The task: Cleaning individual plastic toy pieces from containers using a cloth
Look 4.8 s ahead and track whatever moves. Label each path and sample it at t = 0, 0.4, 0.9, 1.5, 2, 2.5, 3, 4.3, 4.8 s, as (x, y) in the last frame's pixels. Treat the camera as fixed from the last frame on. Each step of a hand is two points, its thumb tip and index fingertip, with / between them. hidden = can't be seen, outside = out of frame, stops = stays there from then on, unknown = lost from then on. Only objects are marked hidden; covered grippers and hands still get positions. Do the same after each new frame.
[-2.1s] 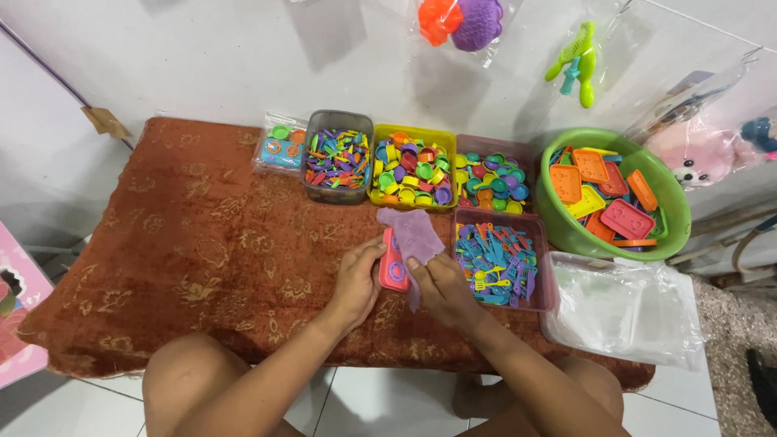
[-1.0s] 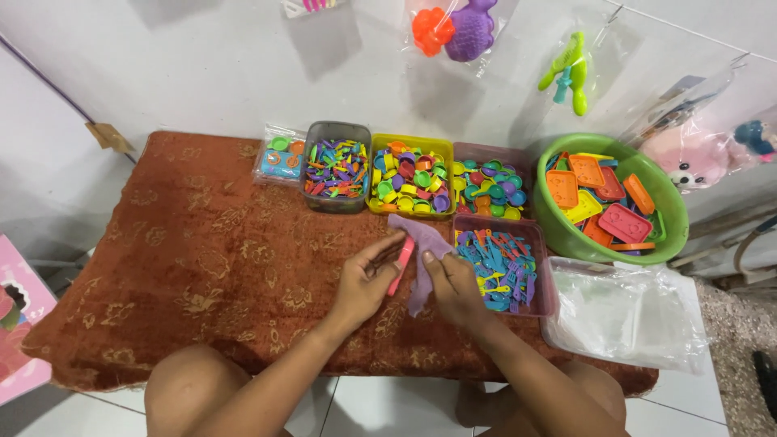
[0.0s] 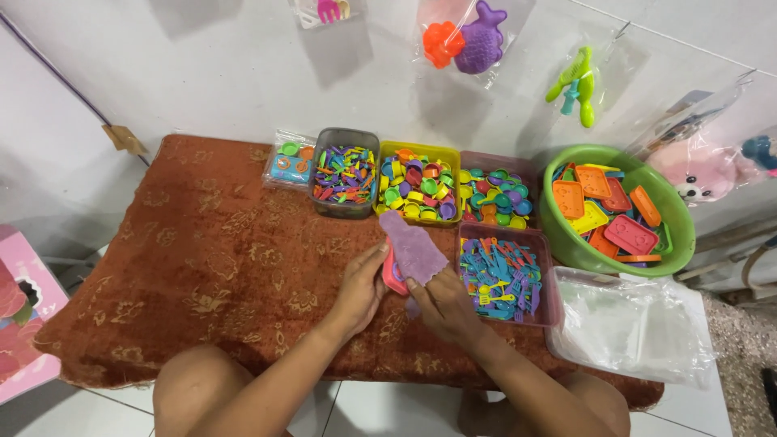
pink plastic toy stove: (395, 269) (387, 266) (383, 271) (390, 260) (404, 266) (401, 265) (411, 260) (389, 245) (407, 260)
purple and white cloth: (414, 251) (411, 252) (403, 261) (415, 251) (420, 252) (431, 256) (440, 256) (433, 261) (431, 246)
left hand: (386, 247)/(397, 237) (379, 243)/(392, 251) (380, 247)/(398, 253) (378, 246)/(395, 248) (404, 263)/(401, 235) (415, 286)/(401, 229) (414, 280)/(418, 236) (391, 257)/(372, 217) (408, 272)/(396, 227)
right hand: (401, 281)/(425, 305) (402, 282)/(428, 305) (388, 293)/(408, 314) (406, 270)/(426, 296) (423, 264)/(431, 297) (413, 269)/(436, 297) (431, 257)/(444, 269) (438, 249)/(439, 280) (423, 253)/(431, 287)

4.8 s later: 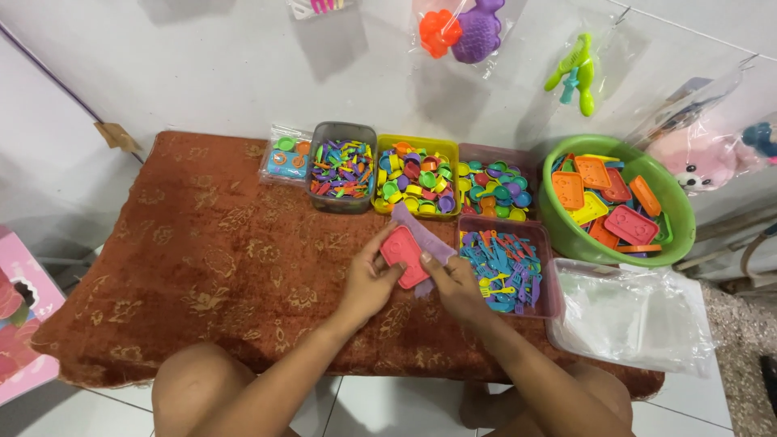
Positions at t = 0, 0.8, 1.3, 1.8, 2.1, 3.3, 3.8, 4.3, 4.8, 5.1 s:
pink plastic toy stove: (406, 256) (401, 260) (407, 269) (412, 286) (410, 276) (406, 268) (391, 252) (401, 249) (393, 268) (394, 286)
purple and white cloth: (429, 242) (433, 259) (436, 251) (428, 251) (440, 246) (436, 246) (425, 243) (427, 248) (420, 263) (422, 288)
left hand: (407, 269)/(394, 224) (386, 266)/(390, 223) (397, 268)/(390, 219) (402, 281)/(398, 225) (403, 265)/(393, 217) (407, 264)/(394, 227) (393, 259)/(389, 238) (393, 245)/(397, 234) (395, 267)/(399, 259) (385, 279)/(397, 277)
right hand: (421, 249)/(429, 283) (434, 239)/(438, 260) (417, 256)/(429, 273) (419, 266)/(425, 275) (423, 260)/(428, 263) (431, 246)/(433, 264) (409, 266)/(407, 244) (429, 238)/(428, 258) (398, 285)/(401, 298) (423, 299)/(411, 308)

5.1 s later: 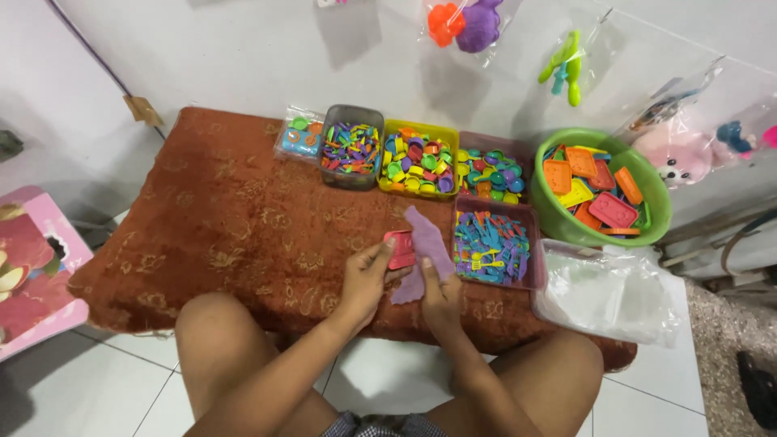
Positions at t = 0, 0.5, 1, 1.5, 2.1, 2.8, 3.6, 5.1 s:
pink plastic toy stove: (399, 249) (389, 264) (392, 246) (398, 240) (393, 242) (391, 254) (385, 251) (390, 255)
purple and white cloth: (425, 251) (418, 267) (397, 284) (402, 282) (402, 276) (404, 275) (415, 284) (401, 281)
left hand: (391, 241)/(402, 242) (390, 255)/(393, 258) (386, 246)/(390, 238) (395, 248)/(400, 229) (381, 240)/(401, 240) (396, 249)/(408, 243) (378, 243)/(396, 234) (382, 249)/(401, 240)
right hand: (425, 260)/(414, 269) (397, 288)/(406, 285) (377, 311)/(393, 268) (394, 291)/(396, 263) (408, 307)/(386, 263) (402, 292)/(394, 267) (421, 276)/(416, 266) (400, 293)/(390, 269)

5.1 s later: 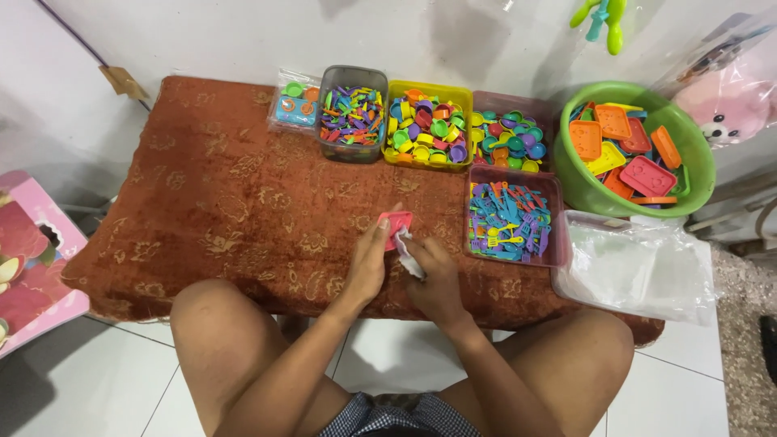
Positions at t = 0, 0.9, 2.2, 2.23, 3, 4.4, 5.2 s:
pink plastic toy stove: (396, 228) (389, 227) (390, 244) (390, 244) (391, 251) (394, 235) (390, 236)
purple and white cloth: (408, 255) (421, 245) (392, 280) (392, 280) (402, 268) (410, 262) (404, 274)
left hand: (387, 222)/(408, 211) (380, 217)/(392, 218) (384, 213)/(390, 239) (385, 213)/(391, 238) (390, 220)/(395, 259) (381, 217)/(398, 242) (376, 219)/(392, 246)
right hand: (408, 267)/(396, 242) (435, 242)/(426, 233) (386, 291)/(390, 272) (387, 291)/(389, 272) (396, 274)/(395, 253) (407, 262)/(394, 247) (408, 250)/(412, 250)

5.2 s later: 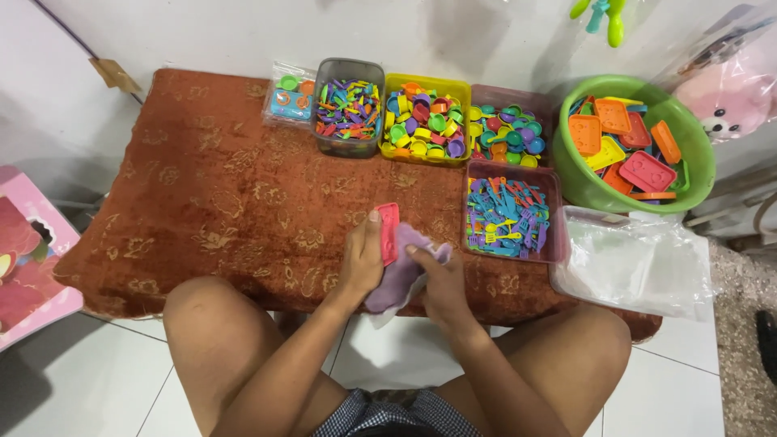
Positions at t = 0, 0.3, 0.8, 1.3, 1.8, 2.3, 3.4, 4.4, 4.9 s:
pink plastic toy stove: (387, 233) (393, 235) (389, 235) (396, 236) (397, 249) (404, 254) stops
purple and white cloth: (402, 272) (406, 253) (403, 258) (405, 262) (411, 249) (421, 261) (415, 250) stops
left hand: (372, 216)/(389, 244) (379, 219)/(395, 247) (375, 220)/(394, 247) (382, 214)/(410, 214) (395, 222)/(409, 258) (400, 231)/(420, 229) (396, 230)/(417, 248) (394, 229)/(413, 221) (400, 233)/(419, 219)
right hand: (406, 248)/(409, 248) (407, 265)/(394, 242) (404, 266)/(389, 249) (404, 262)/(389, 246) (406, 258)/(399, 239) (413, 248)/(417, 254) (414, 256)/(402, 237) (424, 245)/(413, 232) (414, 251)/(404, 235)

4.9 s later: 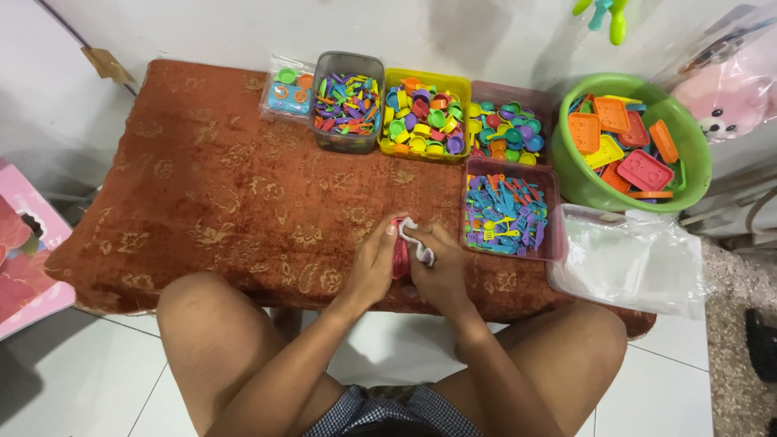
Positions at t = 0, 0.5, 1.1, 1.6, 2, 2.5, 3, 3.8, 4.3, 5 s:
pink plastic toy stove: (399, 250) (402, 252) (398, 247) (388, 242) (380, 249) (382, 247) (387, 227) (382, 228) (378, 227) (376, 230)
purple and white cloth: (415, 243) (417, 242) (415, 242) (416, 247) (404, 245) (393, 255) (383, 290) (383, 294) (387, 263) (384, 268)
left hand: (396, 229)/(415, 215) (395, 228)/(415, 223) (393, 226)/(412, 219) (383, 217)/(400, 224) (385, 222)/(391, 244) (387, 223)/(390, 251) (377, 212)/(398, 218) (368, 216)/(391, 194) (364, 212)/(387, 200) (364, 208)/(394, 217)
right hand: (410, 247)/(400, 231) (414, 243)/(401, 228) (413, 241)/(400, 228) (425, 240)/(409, 228) (409, 255)/(393, 235) (403, 267)/(383, 255) (386, 275)/(374, 263) (394, 262)/(386, 253) (391, 265)/(376, 246) (389, 268)/(370, 251)

